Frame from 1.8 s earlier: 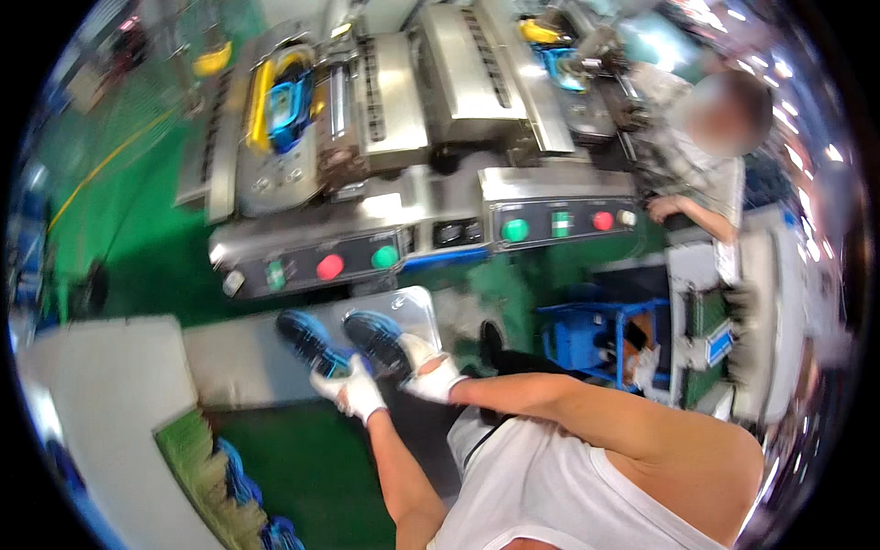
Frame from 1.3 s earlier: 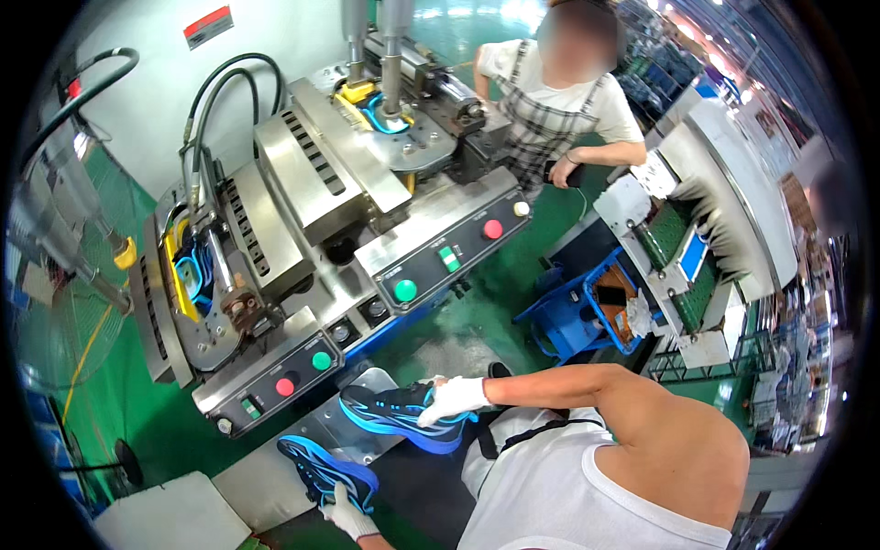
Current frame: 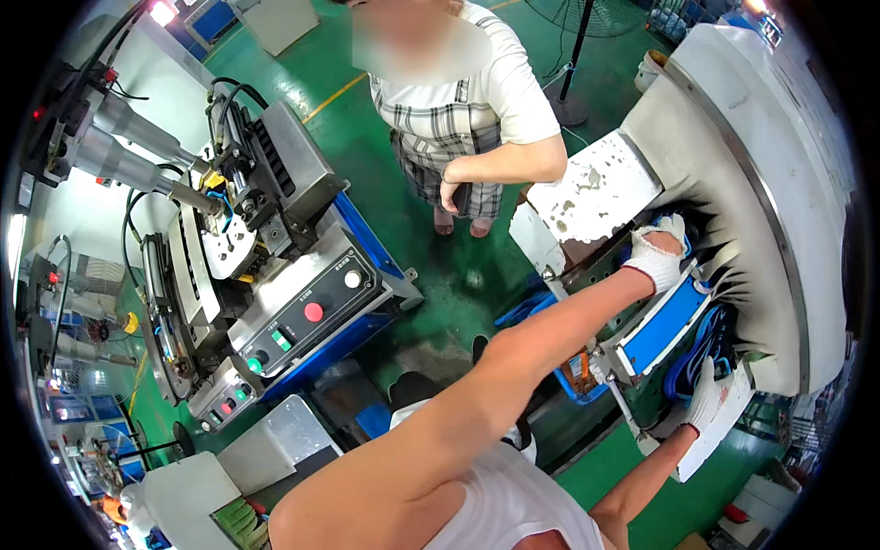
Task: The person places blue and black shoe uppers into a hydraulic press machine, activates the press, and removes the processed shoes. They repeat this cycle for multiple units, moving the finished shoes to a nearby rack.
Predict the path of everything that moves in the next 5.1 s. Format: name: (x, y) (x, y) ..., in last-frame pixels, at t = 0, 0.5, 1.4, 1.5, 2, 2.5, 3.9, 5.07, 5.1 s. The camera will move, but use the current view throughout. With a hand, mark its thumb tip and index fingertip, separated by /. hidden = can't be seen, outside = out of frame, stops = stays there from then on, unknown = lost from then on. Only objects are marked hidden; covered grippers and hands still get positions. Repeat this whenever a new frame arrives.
blue and black sneaker: (701, 353) (728, 348) stops
blue and black sneaker: (274, 527) (274, 527) (274, 527) (274, 527) (296, 513) (251, 489) (168, 394) (178, 361) (180, 360)
left hand: (672, 259)/(672, 221) (454, 366)/(456, 356) (292, 529)/(284, 534) (298, 532)/(289, 535) (320, 518)/(312, 525) (272, 500)/(269, 506) (234, 457)/(247, 448) (169, 344)/(157, 338) (168, 338)/(156, 332)
right hand: (713, 360)/(727, 365) (526, 303)/(531, 275) (403, 388)/(417, 363) (431, 387)/(446, 362) (366, 401)/(377, 379) (262, 428)/(269, 413) (213, 400)/(215, 401) (218, 380)/(220, 364) (223, 382)/(223, 370)

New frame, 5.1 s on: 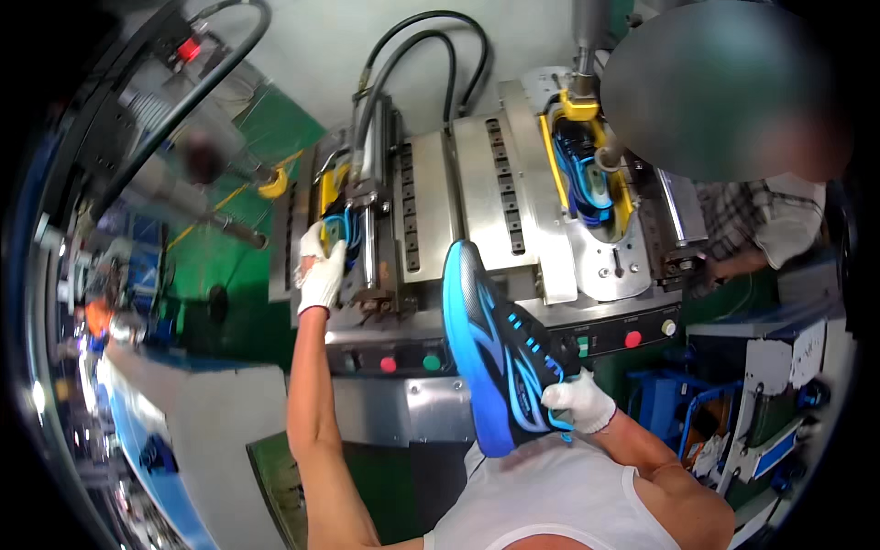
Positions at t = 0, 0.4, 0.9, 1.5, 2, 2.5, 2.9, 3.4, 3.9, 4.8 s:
blue and black sneaker: (341, 227) (334, 246) (299, 321) (397, 462) (371, 430) (371, 406) (372, 408) stops
blue and black sneaker: (503, 351) (516, 341) (500, 341) (350, 214) (361, 220) (319, 233) stops
blue and black sneaker: hidden hidden hidden (339, 537) (339, 537) (339, 537) (339, 537) (339, 537) (339, 537) (405, 506)
left hand: (341, 244)/(318, 224) (339, 219)/(323, 199) (286, 353)/(256, 337) (398, 480)/(377, 481) (375, 446)/(353, 445) (380, 416)/(357, 411) (379, 429)/(353, 422) (455, 483)/(440, 483) (369, 525)/(357, 529) (400, 505)/(392, 500)
right hand: (540, 395)/(516, 366) (541, 395)/(533, 385) (533, 383)/(518, 369) (336, 204)/(346, 200) (350, 213)/(359, 209) (321, 295)/(321, 258) (443, 379)/(427, 358) (495, 422)/(486, 400) (589, 437)/(602, 413) (437, 515)/(421, 482)

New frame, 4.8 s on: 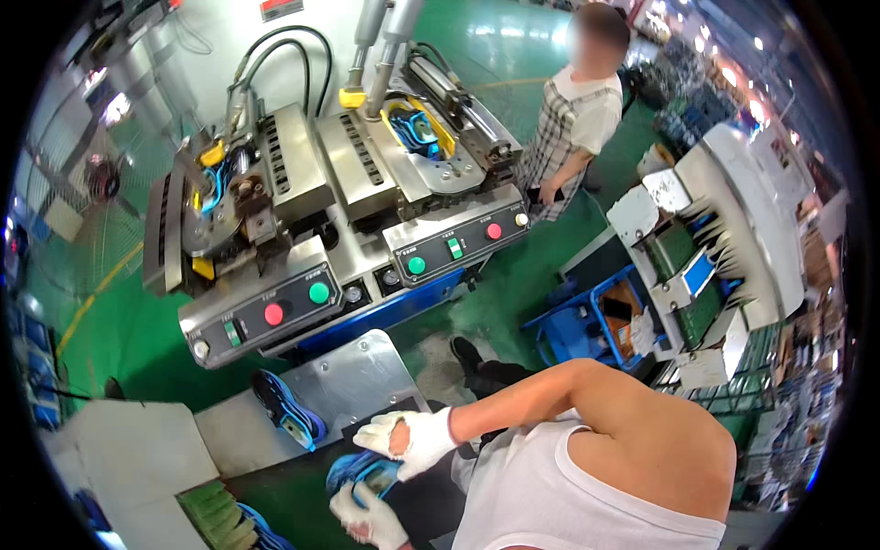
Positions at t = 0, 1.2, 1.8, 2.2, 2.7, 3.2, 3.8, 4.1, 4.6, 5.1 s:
blue and black sneaker: (289, 408) (289, 408) (289, 408) (289, 408) (289, 408) (289, 408) (283, 411) (288, 415) (391, 394) (639, 259)
blue and black sneaker: (415, 132) (404, 143) (420, 194) (391, 389) (358, 394) (350, 389) (349, 382) (350, 384) (493, 332) (687, 318)
blue and black sneaker: (363, 476) (551, 209) (492, 121) (411, 129) (404, 132) (400, 123) (410, 108) stops
left hand: (360, 489)/(348, 488) (404, 135)/(381, 129) (410, 226)/(382, 193) (394, 395)/(358, 395) (363, 396)/(335, 407) (363, 389)/(335, 402) (294, 422)/(264, 439) (296, 427)/(275, 446) (383, 431)/(353, 421) (628, 274)/(614, 255)
right hand: (403, 467)/(364, 436) (575, 255)/(570, 259) (505, 153)/(497, 157) (406, 141)/(409, 142) (397, 143)/(407, 141) (400, 141)/(411, 123) (391, 395)/(372, 351) (371, 407)/(368, 379) (516, 348)/(541, 347) (687, 327)/(689, 345)

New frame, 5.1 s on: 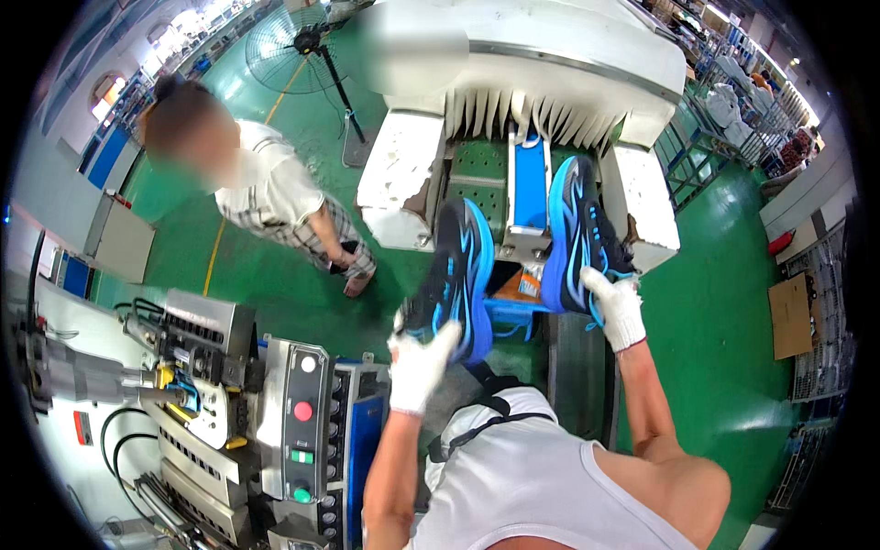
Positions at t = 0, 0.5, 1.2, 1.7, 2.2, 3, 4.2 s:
blue and black sneaker: (455, 282) (472, 151) (484, 137) stops
blue and black sneaker: (580, 241) (588, 180) hidden hidden (589, 151) stops
blue and black sneaker: outside outside outside outside outside outside (260, 520)
left hand: (455, 329)/(426, 312) (507, 161)/(471, 141) outside outside outside outside outside
right hand: (585, 275)/(608, 271) (595, 171)/(614, 156) (414, 371)/(403, 361) (424, 397)/(421, 371) (398, 464)/(388, 443) outside (281, 512)/(276, 507)

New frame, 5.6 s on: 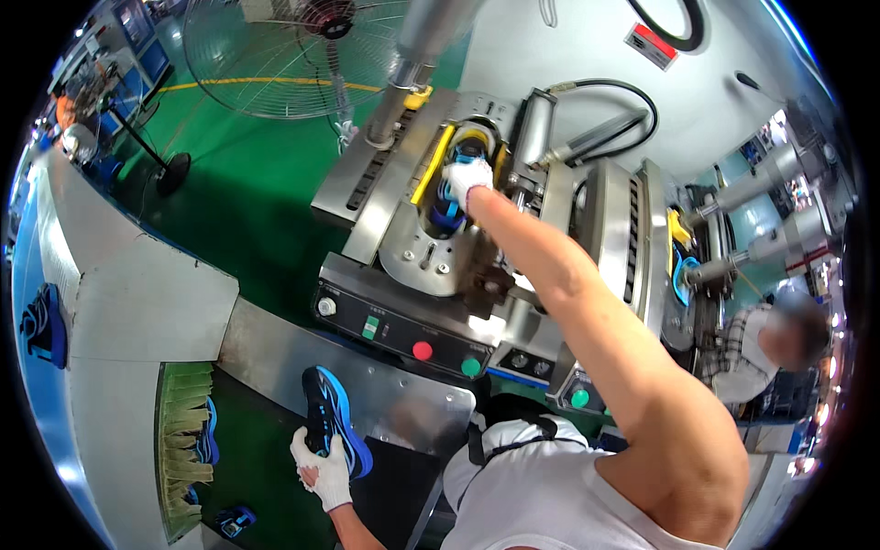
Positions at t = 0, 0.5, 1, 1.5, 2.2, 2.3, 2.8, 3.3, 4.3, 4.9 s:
blue and black sneaker: (335, 421) (334, 386) (343, 399) stops
blue and black sneaker: (683, 275) (683, 275) (683, 275) (683, 275) (683, 275) (683, 275) (683, 275) (683, 275) (683, 275) (640, 268)
blue and black sneaker: (455, 186) (452, 191) (461, 168) stops
blue and black sneaker: (236, 521) (236, 521) hidden hidden hidden hidden hidden hidden (662, 405) (665, 417)
left hand: (334, 438)/(301, 429) (343, 410)/(320, 396) (339, 432)/(317, 420) (389, 447)/(374, 440) (291, 483)/(280, 481) (281, 488)/(270, 487) (229, 525)/(221, 530) (265, 514)/(253, 511) (685, 360)/(697, 323) (643, 258)/(632, 230)
right hand: (451, 169)/(453, 167) (430, 168)/(445, 171) (430, 396)/(423, 373) (485, 456)/(471, 437) (487, 483)/(489, 464) (498, 479)/(503, 460) (527, 484)/(535, 466) (510, 477)/(518, 461) (646, 434)/(640, 424) (653, 450)/(642, 453)

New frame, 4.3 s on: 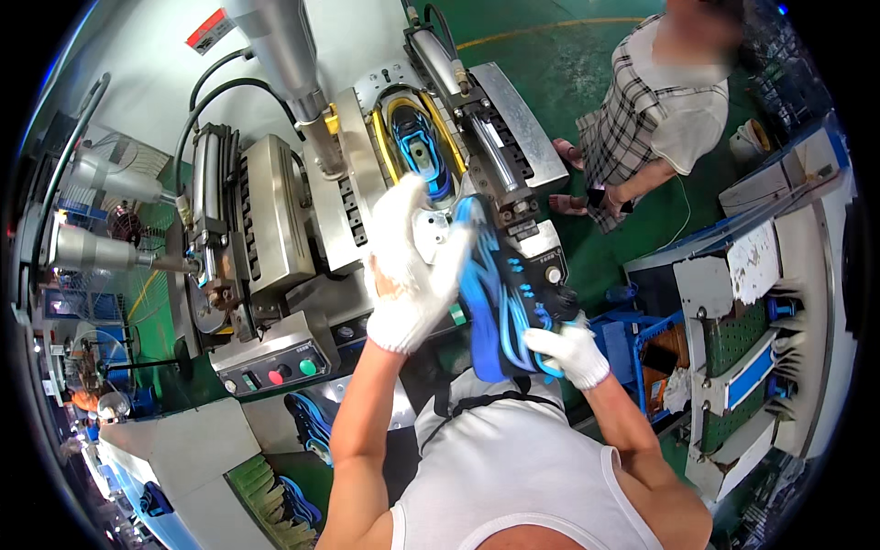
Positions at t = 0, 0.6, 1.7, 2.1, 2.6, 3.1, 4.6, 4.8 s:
blue and black sneaker: (311, 423) (311, 423) (311, 423) (311, 423) (311, 423) (311, 423) (427, 432) (525, 412)
blue and black sneaker: (421, 151) (411, 153) (370, 405) (372, 401) (371, 399) (367, 397) (491, 427) (598, 426)
blue and black sneaker: (506, 296) (550, 298) (420, 147) (445, 150) (392, 146) stops
left hand: (460, 235)/(419, 186) (411, 138)/(384, 125) (377, 412)/(352, 404) (386, 409)/(358, 404) (380, 410)/(353, 405) (378, 406)/(353, 401) (415, 455)/(397, 428) (497, 438)/(492, 401)
right hand: (522, 338)/(524, 320) (565, 344)/(561, 350) (414, 146)/(439, 146) (427, 149)/(457, 137) (394, 336)/(377, 295) (413, 372)/(393, 337) (505, 432)/(506, 437) (607, 445)/(609, 435)

